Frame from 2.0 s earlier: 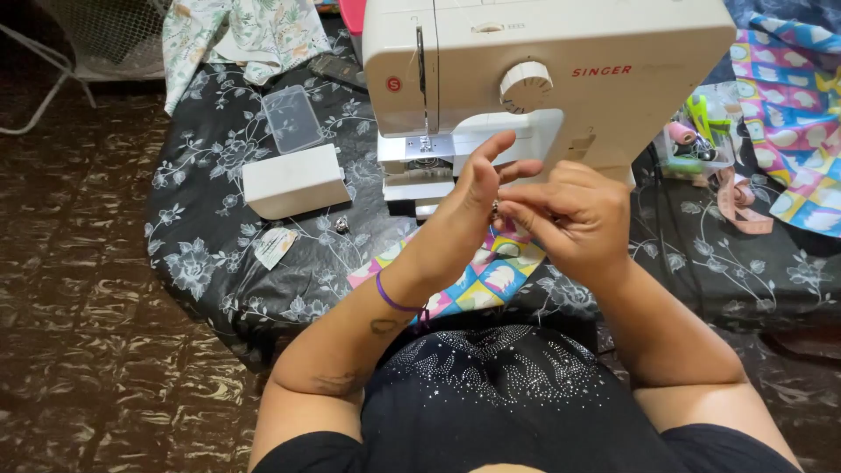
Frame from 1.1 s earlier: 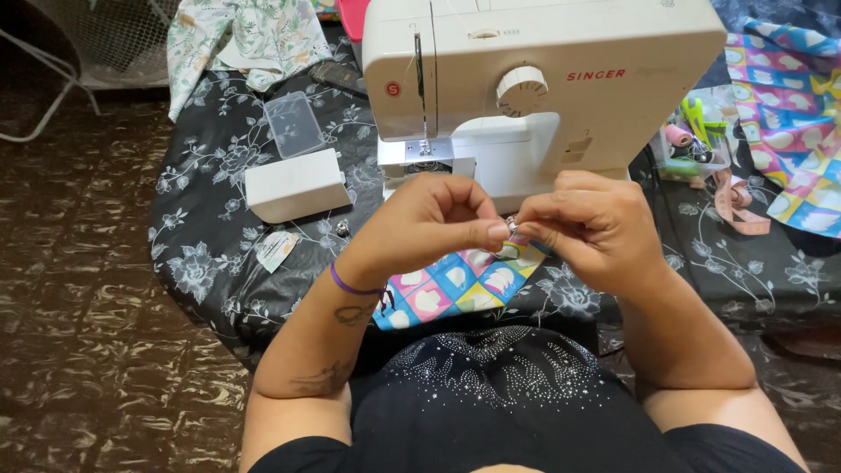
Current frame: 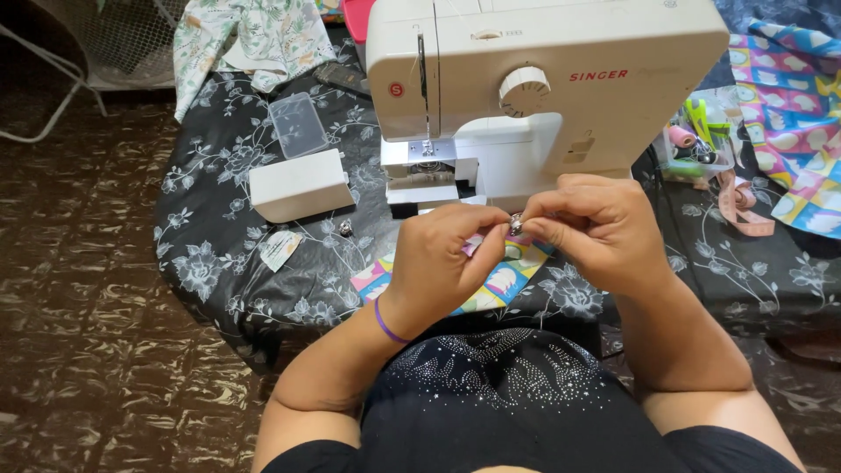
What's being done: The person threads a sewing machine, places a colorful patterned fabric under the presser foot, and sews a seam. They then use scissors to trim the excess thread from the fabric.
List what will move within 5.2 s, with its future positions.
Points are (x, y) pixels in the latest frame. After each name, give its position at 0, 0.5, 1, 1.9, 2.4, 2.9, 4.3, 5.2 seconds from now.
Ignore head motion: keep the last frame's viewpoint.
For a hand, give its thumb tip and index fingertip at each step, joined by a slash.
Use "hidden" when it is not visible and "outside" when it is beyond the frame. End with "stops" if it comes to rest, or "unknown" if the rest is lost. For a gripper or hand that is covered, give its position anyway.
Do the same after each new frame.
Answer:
small metal bobbin: (516, 225) (504, 199) (507, 206) (502, 163) outside outside outside outside
left hand: (503, 222)/(512, 223) (488, 202)/(494, 207) (495, 205)/(495, 206) (499, 168)/(507, 171) outside outside outside outside
right hand: (522, 221)/(519, 223) (510, 210)/(507, 204) (511, 217)/(501, 226) (496, 222)/(503, 207) outside outside outside outside

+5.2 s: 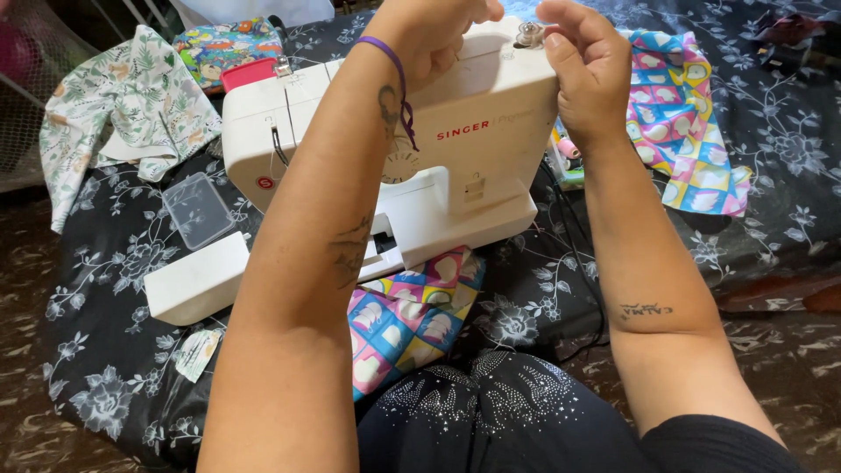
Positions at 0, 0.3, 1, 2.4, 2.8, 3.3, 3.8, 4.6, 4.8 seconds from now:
left hand: (496, 13)/(462, 13) (430, 52)/(491, 38) (490, 30)/(506, 38) (438, 59)/(501, 38) (475, 29)/(467, 19) (483, 47)/(484, 49) (477, 44)/(489, 48) (523, 88)/(547, 97) (536, 122)/(560, 123)
right hand: (555, 37)/(544, 10) (553, 42)/(546, 14) (547, 44)/(533, 18) (544, 28)/(520, 18) (524, 45)/(507, 27) (520, 46)/(503, 58) (556, 47)/(501, 43) (584, 77)/(582, 99) (585, 105)/(597, 134)

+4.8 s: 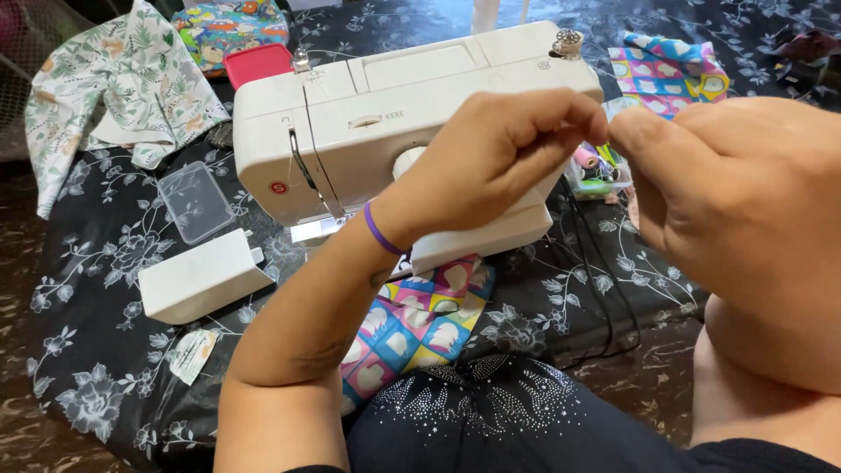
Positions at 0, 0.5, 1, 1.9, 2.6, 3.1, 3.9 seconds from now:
white sewing thread: hidden (594, 224) (549, 278) (460, 129) (463, 129) (475, 129) (468, 124)
left hand: (575, 137)/(599, 139) (535, 235)/(563, 240) (514, 257)/(539, 248) (385, 171)/(409, 154) (370, 181)/(400, 172) (363, 205)/(393, 198) (344, 196)/(373, 191)
right hand: (626, 121)/(635, 152) (606, 210)/(660, 227) (564, 319)/(591, 320) (610, 39)/(619, 36) (586, 54)/(595, 80) (559, 5)/(562, 12) (556, 15)/(564, 23)

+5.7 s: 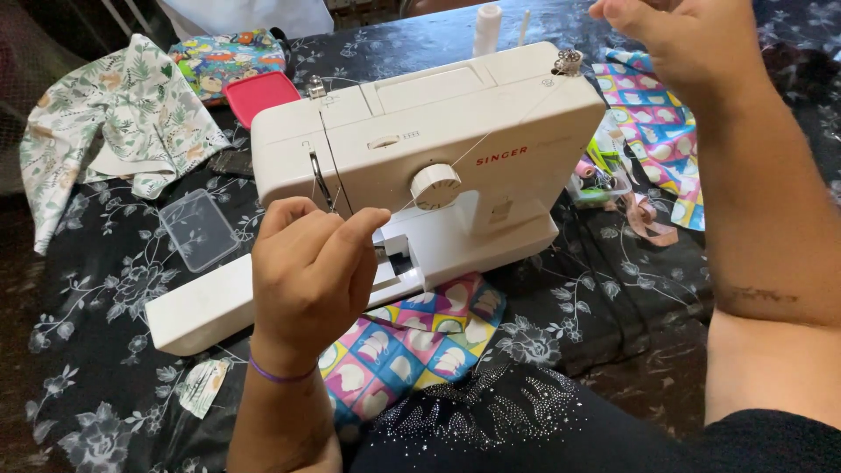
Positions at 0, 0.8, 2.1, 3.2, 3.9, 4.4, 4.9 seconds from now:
left hand: (354, 225)/(381, 218) (404, 189)/(420, 196) (394, 295)/(400, 291) (361, 285)/(366, 282) stops
right hand: (609, 6)/(606, 5) (636, 127)/(638, 95) (519, 294)/(516, 278) (517, 287)/(514, 275) (515, 289)/(510, 279) stops

